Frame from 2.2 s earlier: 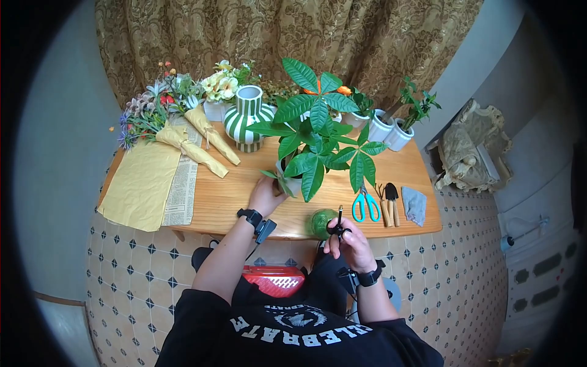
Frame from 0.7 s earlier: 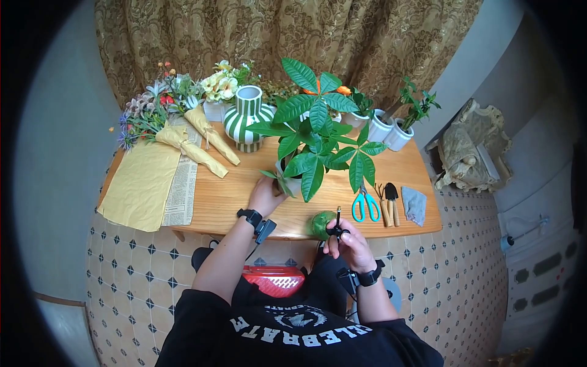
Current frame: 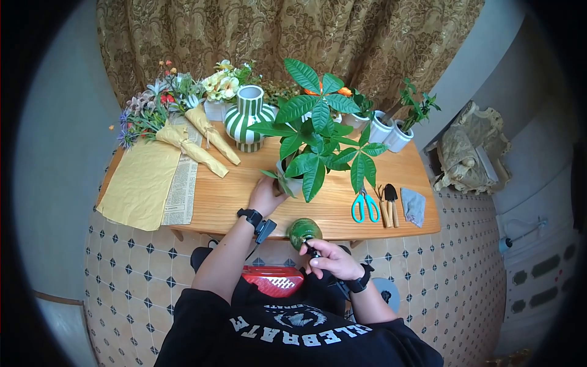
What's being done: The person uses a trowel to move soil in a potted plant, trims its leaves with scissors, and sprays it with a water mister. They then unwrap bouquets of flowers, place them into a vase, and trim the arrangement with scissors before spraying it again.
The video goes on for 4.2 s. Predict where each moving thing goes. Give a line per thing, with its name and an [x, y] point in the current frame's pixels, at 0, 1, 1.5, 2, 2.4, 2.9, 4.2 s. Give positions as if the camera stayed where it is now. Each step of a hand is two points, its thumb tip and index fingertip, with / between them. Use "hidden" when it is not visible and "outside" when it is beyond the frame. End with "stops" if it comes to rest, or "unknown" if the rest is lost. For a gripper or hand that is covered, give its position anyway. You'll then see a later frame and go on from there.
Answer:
green glass water mister with black pump: [305, 237] [324, 229] [330, 226] [337, 221] [330, 225] [328, 227] [325, 227]
right hand: [311, 261]/[303, 251] [337, 237]/[327, 231] [357, 224]/[339, 221] [356, 232]/[344, 224] [349, 236]/[335, 227] [345, 237]/[331, 227] [340, 241]/[327, 230]

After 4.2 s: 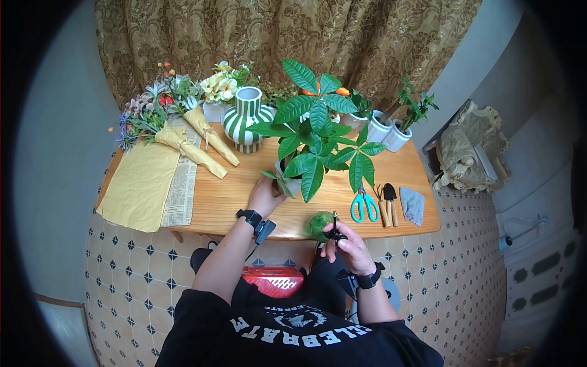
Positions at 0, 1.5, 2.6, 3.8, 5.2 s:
green glass water mister with black pump: [324, 227] [308, 240] [230, 192] [231, 193] [240, 198]
left hand: [286, 194]/[277, 180] [285, 193]/[274, 177] [242, 203]/[220, 183] [236, 199]/[221, 181] [225, 171]/[239, 180]
right hand: [340, 241]/[326, 230] [333, 246]/[319, 236] [239, 164]/[230, 175] [344, 181]/[342, 182] [344, 182]/[341, 181]

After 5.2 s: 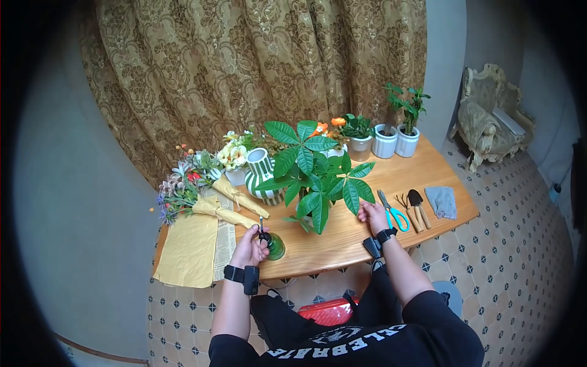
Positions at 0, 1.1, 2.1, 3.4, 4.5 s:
green glass water mister with black pump: [271, 244] [247, 251] [250, 236] [270, 256] [303, 260]
left hand: [252, 225]/[267, 230] [233, 209]/[254, 228] [239, 202]/[258, 213] [255, 223]/[275, 231] [277, 230]/[308, 238]

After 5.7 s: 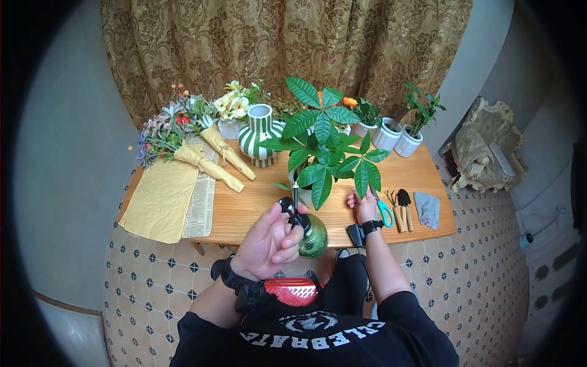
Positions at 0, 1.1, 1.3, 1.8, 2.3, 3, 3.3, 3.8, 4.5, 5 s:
green glass water mister with black pump: [307, 232] [274, 225] [278, 233] [290, 244] [279, 239] [268, 238] [254, 223] [248, 205] [252, 204] [270, 214]
left hand: [275, 202]/[306, 211] [253, 192]/[283, 206] [266, 209]/[289, 218] [282, 224]/[303, 232] [255, 223]/[279, 224] [246, 226]/[268, 224] [232, 202]/[259, 209] [224, 163]/[253, 182] [231, 172]/[255, 185] [255, 197]/[274, 203]

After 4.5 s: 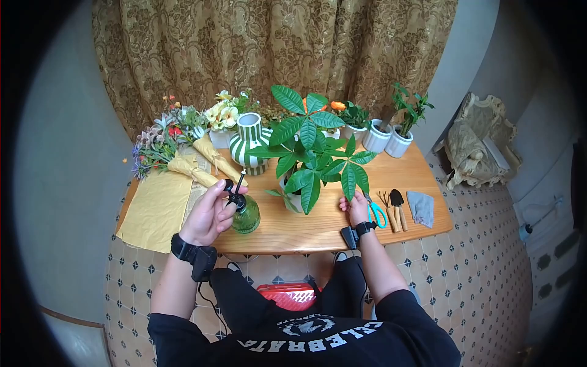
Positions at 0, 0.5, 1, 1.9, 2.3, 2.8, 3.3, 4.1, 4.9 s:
green glass water mister with black pump: [242, 211] [259, 220] [265, 217] [336, 261] [338, 265] [329, 237] [320, 220] [301, 227] [292, 230]
left hand: [220, 180]/[244, 192] [245, 204]/[263, 209] [259, 219]/[270, 215] [330, 244]/[343, 253] [327, 240]/[343, 251] [298, 203]/[327, 218] [274, 190]/[303, 198] [274, 198]/[300, 204] [277, 203]/[300, 207]

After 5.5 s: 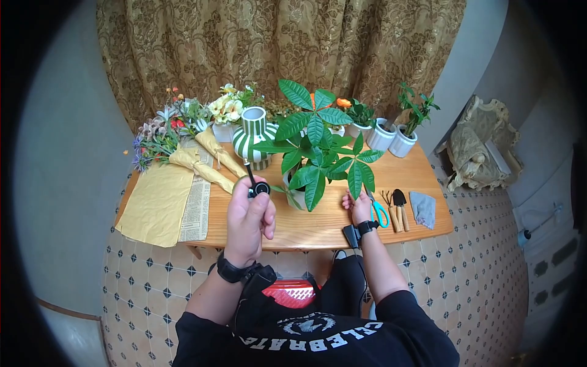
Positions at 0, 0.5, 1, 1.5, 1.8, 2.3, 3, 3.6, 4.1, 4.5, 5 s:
green glass water mister with black pump: [258, 204] [261, 205] [268, 208] [281, 213] [280, 218] [270, 229] [257, 213] [256, 214] [253, 206] [257, 210] [267, 220]
left hand: [259, 190]/[267, 183] [245, 188]/[262, 182] [254, 193]/[273, 192] [272, 210]/[288, 204] [273, 211]/[288, 207] [267, 213]/[279, 217] [250, 203]/[261, 200] [241, 199]/[258, 198] [239, 198]/[253, 191] [239, 198]/[257, 195] [262, 212]/[276, 209]

